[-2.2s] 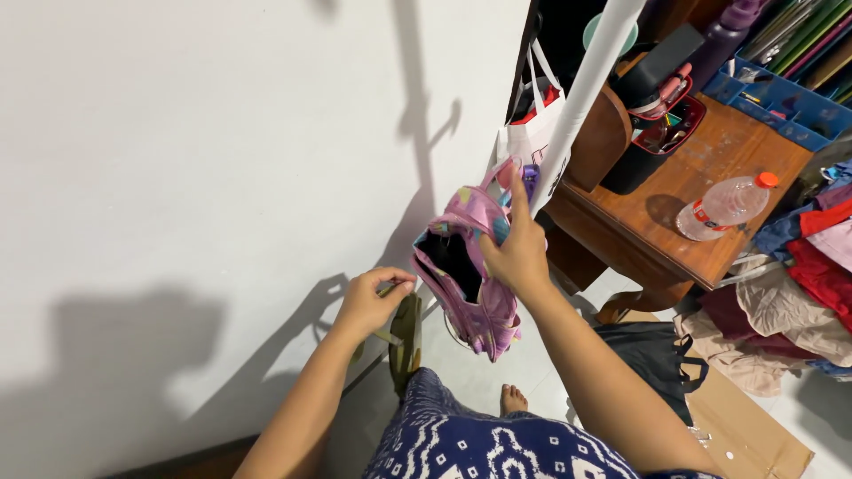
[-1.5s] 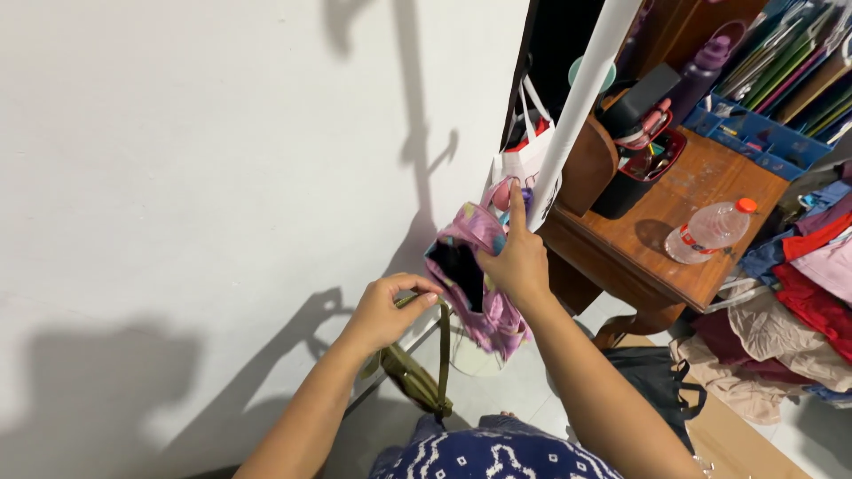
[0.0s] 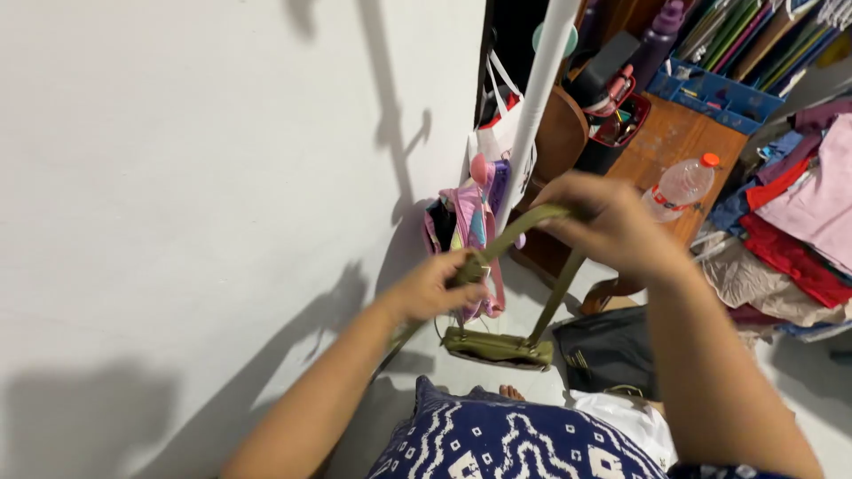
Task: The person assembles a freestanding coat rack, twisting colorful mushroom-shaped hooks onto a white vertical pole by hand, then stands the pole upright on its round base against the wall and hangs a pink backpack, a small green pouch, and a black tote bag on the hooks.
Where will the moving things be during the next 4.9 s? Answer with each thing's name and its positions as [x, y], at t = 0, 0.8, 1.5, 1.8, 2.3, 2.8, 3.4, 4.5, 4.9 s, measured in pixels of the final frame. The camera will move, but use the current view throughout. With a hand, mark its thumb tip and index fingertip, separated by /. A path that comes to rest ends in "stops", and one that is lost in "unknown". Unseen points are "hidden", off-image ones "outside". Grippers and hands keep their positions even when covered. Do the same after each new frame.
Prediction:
pink patterned backpack: [466, 239] [466, 239] [466, 239] [466, 239] [441, 246] [450, 272] [415, 254] [414, 263] [403, 276]
olive green pouch with strap: [497, 349] [533, 285] [540, 307] [461, 403] [391, 386] [400, 369] [381, 418] [390, 361] [375, 386]
left hand: [482, 294]/[488, 274] [602, 232]/[597, 227] [539, 336]/[525, 325] [462, 363]/[451, 358] [391, 402]/[381, 401] [401, 399]/[390, 399] [409, 304]/[380, 281] [399, 266]/[384, 267] [375, 291]/[370, 298]
right hand: [545, 223]/[542, 207] [593, 149]/[586, 134] [537, 232]/[539, 239] [456, 229]/[460, 217] [479, 175]/[485, 176] [470, 172]/[474, 169] [448, 178]/[458, 173] [414, 275]/[424, 275] [366, 276]/[382, 276]

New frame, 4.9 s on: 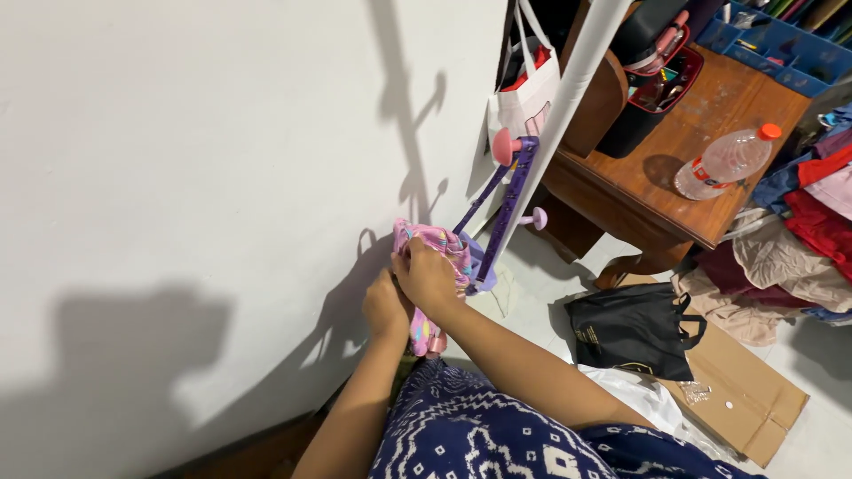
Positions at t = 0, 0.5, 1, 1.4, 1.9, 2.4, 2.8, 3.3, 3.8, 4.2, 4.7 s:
pink patterned backpack: [433, 259] [399, 276] [461, 333] [501, 336] [563, 271] [556, 218] [570, 224] [624, 240] [610, 211] [599, 225] [559, 226]
olive green pouch with strap: [403, 366] [407, 380] [392, 395] [448, 384] [494, 350] [483, 324] [522, 322] [485, 313] [462, 322] [499, 315] [523, 283]
white coat rack with colorful hooks: [562, 106] [562, 106] [562, 106] [562, 106] [562, 106] [562, 106] [562, 106] [562, 106] [562, 106] [562, 106] [501, 98]
left hand: [404, 269]/[398, 276] [382, 354]/[377, 338] [451, 422]/[450, 409] [477, 421]/[470, 408] [496, 412]/[502, 400] [554, 362]/[558, 359] [505, 337]/[500, 336] [474, 319]/[472, 315] [452, 284]/[446, 259] [495, 287]/[498, 268] [511, 217]/[492, 219]
right hand: [394, 256]/[411, 256] [406, 290]/[411, 291] [492, 310]/[493, 307] [533, 306]/[533, 305] [616, 247]/[614, 249] [573, 201]/[568, 204] [614, 208]/[622, 209] [666, 206]/[656, 200] [641, 138]/[631, 140] [560, 169]/[550, 172] [579, 186]/[563, 178]

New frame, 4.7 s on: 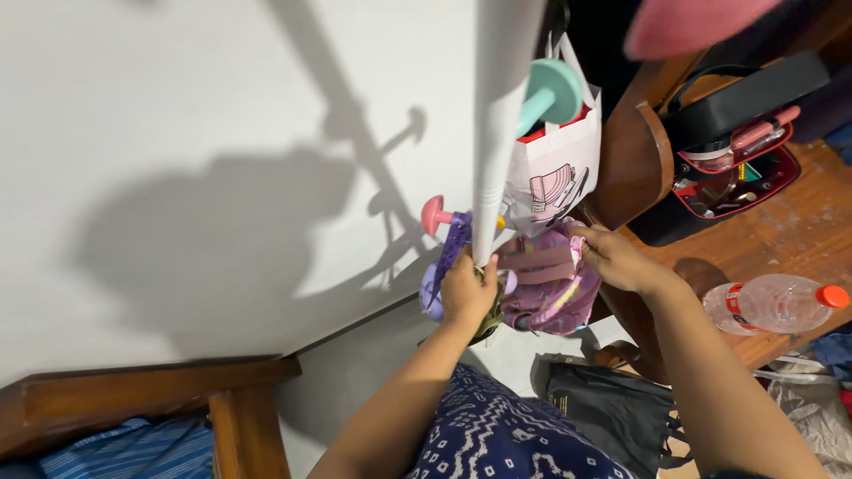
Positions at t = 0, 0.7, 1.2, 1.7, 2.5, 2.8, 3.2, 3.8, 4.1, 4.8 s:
pink patterned backpack: [549, 279] [536, 325] [547, 306] [611, 355] [490, 268] [525, 234] [522, 249] [565, 372] [663, 427] [586, 307]
olive green pouch with strap: [486, 323] [476, 338] [472, 317] [450, 344] [432, 329] [432, 325] [414, 357] [411, 353] [440, 334] [437, 363]
small purple pouch with strap: [435, 290] [435, 290] [435, 290] [435, 290] [435, 290] [631, 174] [564, 237] [485, 311] [526, 396] [521, 319]
white coat rack with colorful hooks: [494, 153] [474, 147] [506, 146] [477, 232] stops
left hand: [497, 257]/[481, 251] [495, 297]/[483, 294] [495, 296]/[483, 277] [440, 332]/[424, 339] [434, 332]/[421, 340] [427, 329]/[418, 336] [430, 328]/[418, 338] [435, 332]/[428, 336] [442, 323]/[432, 330] [447, 335]/[442, 340]
right hand: [578, 249]/[567, 235] [573, 232]/[563, 219] [580, 251]/[576, 239] [632, 294]/[631, 302] [576, 206]/[591, 198] [607, 179]/[597, 182] [551, 157]/[549, 157] [648, 330]/[634, 322] [689, 359]/[665, 342] [635, 288]/[612, 293]

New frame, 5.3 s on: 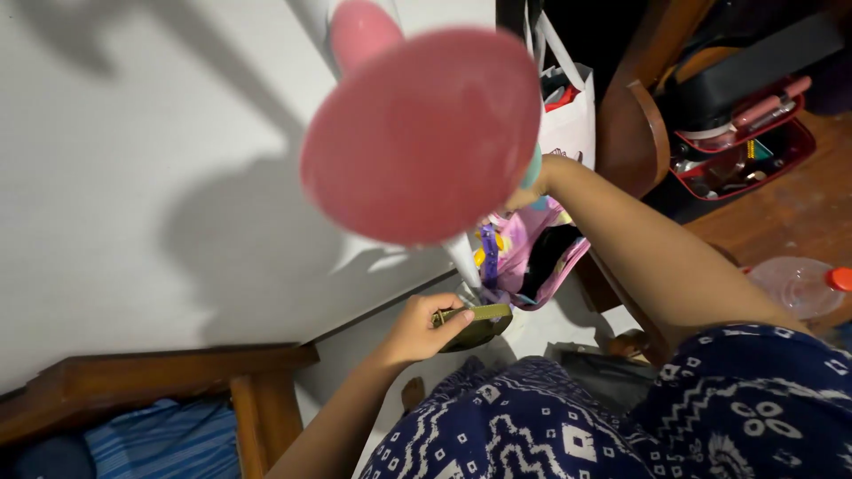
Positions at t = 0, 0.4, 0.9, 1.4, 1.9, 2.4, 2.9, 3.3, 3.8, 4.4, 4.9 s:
pink patterned backpack: [537, 255] [527, 255] [546, 261] [578, 286] [539, 290] [532, 292] [535, 296] [536, 272] [567, 295] [501, 277] [483, 300]
olive green pouch with strap: [477, 329] [487, 322] [480, 325] [482, 331] [485, 324] [446, 339] [524, 375] [532, 361] [542, 345] [488, 369] [379, 371]
small purple pouch with strap: [489, 259] [485, 257] [515, 273] stops
white coat rack with colorful hooks: [455, 246] [455, 246] [455, 246] [455, 246] [455, 246] [455, 246] [455, 246] [455, 246] [455, 246] [455, 246] [435, 234]
left hand: [471, 316]/[467, 321] [476, 315]/[468, 319] [474, 315]/[466, 318] [489, 312]/[484, 316] [493, 302]/[487, 303] [526, 339]/[492, 322] [533, 326]/[509, 337] [567, 281]/[563, 298] [562, 277]/[565, 288] [468, 328]/[467, 335] [385, 316]/[388, 323]
right hand: [494, 216]/[475, 217] [471, 236]/[454, 220] [573, 221]/[579, 221] [535, 230]/[530, 233] [506, 241]/[497, 234] [501, 246]/[491, 234] [492, 257]/[495, 257] [486, 252]/[490, 246] [496, 257]/[500, 249] [523, 301]/[520, 256] [408, 280]/[410, 249]

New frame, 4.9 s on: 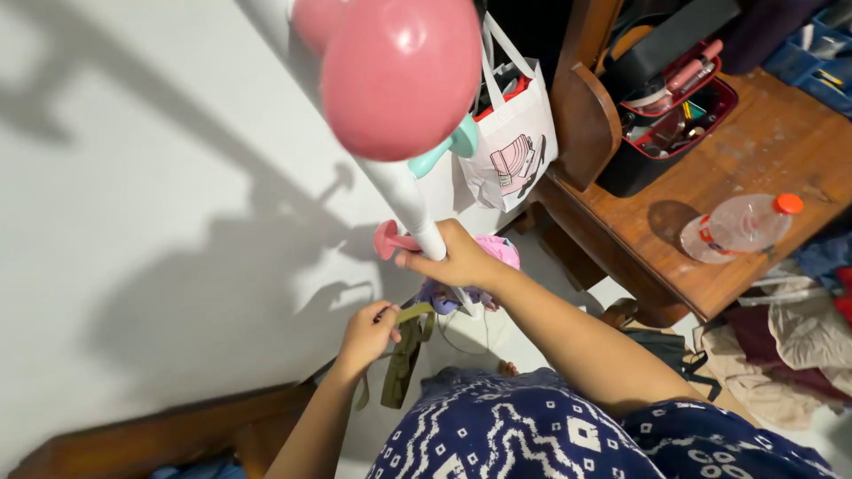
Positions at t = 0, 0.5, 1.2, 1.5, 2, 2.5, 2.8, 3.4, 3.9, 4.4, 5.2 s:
olive green pouch with strap: [402, 362] [417, 333] [397, 357] [405, 349] [412, 338] [426, 320] [457, 303] [442, 313] [453, 317] [453, 308] [496, 306]
white coat rack with colorful hooks: [406, 202] [465, 196] [499, 190] [511, 185] [567, 158] [570, 154] [536, 198] stops
left hand: [393, 310]/[399, 316] [370, 296]/[379, 315] [364, 311]/[375, 328] [367, 310]/[378, 330] [365, 296]/[380, 316] [386, 235]/[400, 213] [427, 213]/[436, 170] [391, 277]/[406, 263] [470, 151]/[490, 142] [500, 141]/[517, 145] [477, 252]/[479, 248]
right hand: [402, 264]/[397, 237] [441, 243]/[435, 237] [464, 218]/[458, 223] [473, 204]/[466, 199] [497, 208]/[490, 197] [500, 212]/[505, 191] [445, 267]/[468, 236] [423, 263]/[429, 220] [486, 222]/[488, 224] [495, 203]/[490, 201] [515, 290]/[528, 293]

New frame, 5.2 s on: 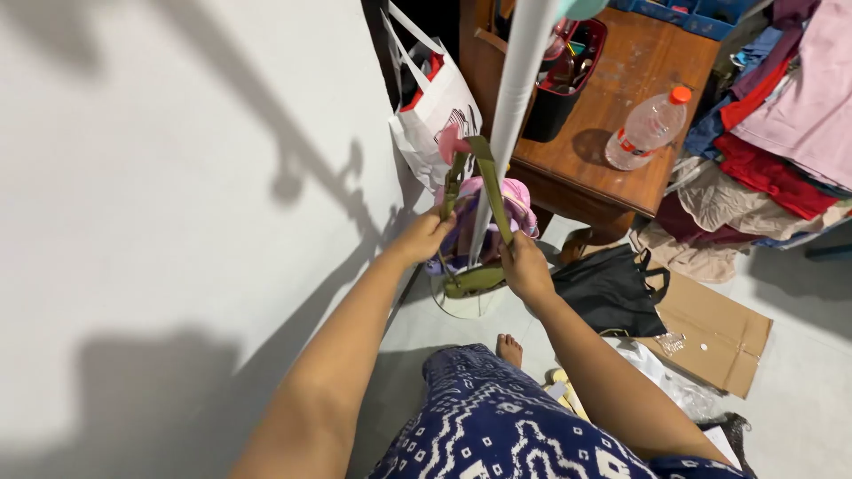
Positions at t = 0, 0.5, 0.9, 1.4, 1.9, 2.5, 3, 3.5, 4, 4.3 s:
olive green pouch with strap: [477, 279] [459, 302] [463, 280] stops
black tote bag: [610, 293] [610, 293] [610, 293] [610, 293] [661, 292] [683, 281] outside outside outside outside
left hand: [454, 222]/[454, 218] [444, 220]/[442, 215] [455, 249]/[430, 226] [594, 335]/[594, 337] [581, 312]/[574, 299] [591, 278]/[592, 276] [707, 286]/[700, 284] [816, 237]/[800, 212] outside/[800, 202] [823, 247]/[747, 232]
right hand: [501, 247]/[513, 248] [498, 256]/[499, 254] [540, 304]/[546, 296] [663, 408]/[653, 410] [632, 384]/[628, 386] [669, 357]/[670, 357] outside outside outside outside

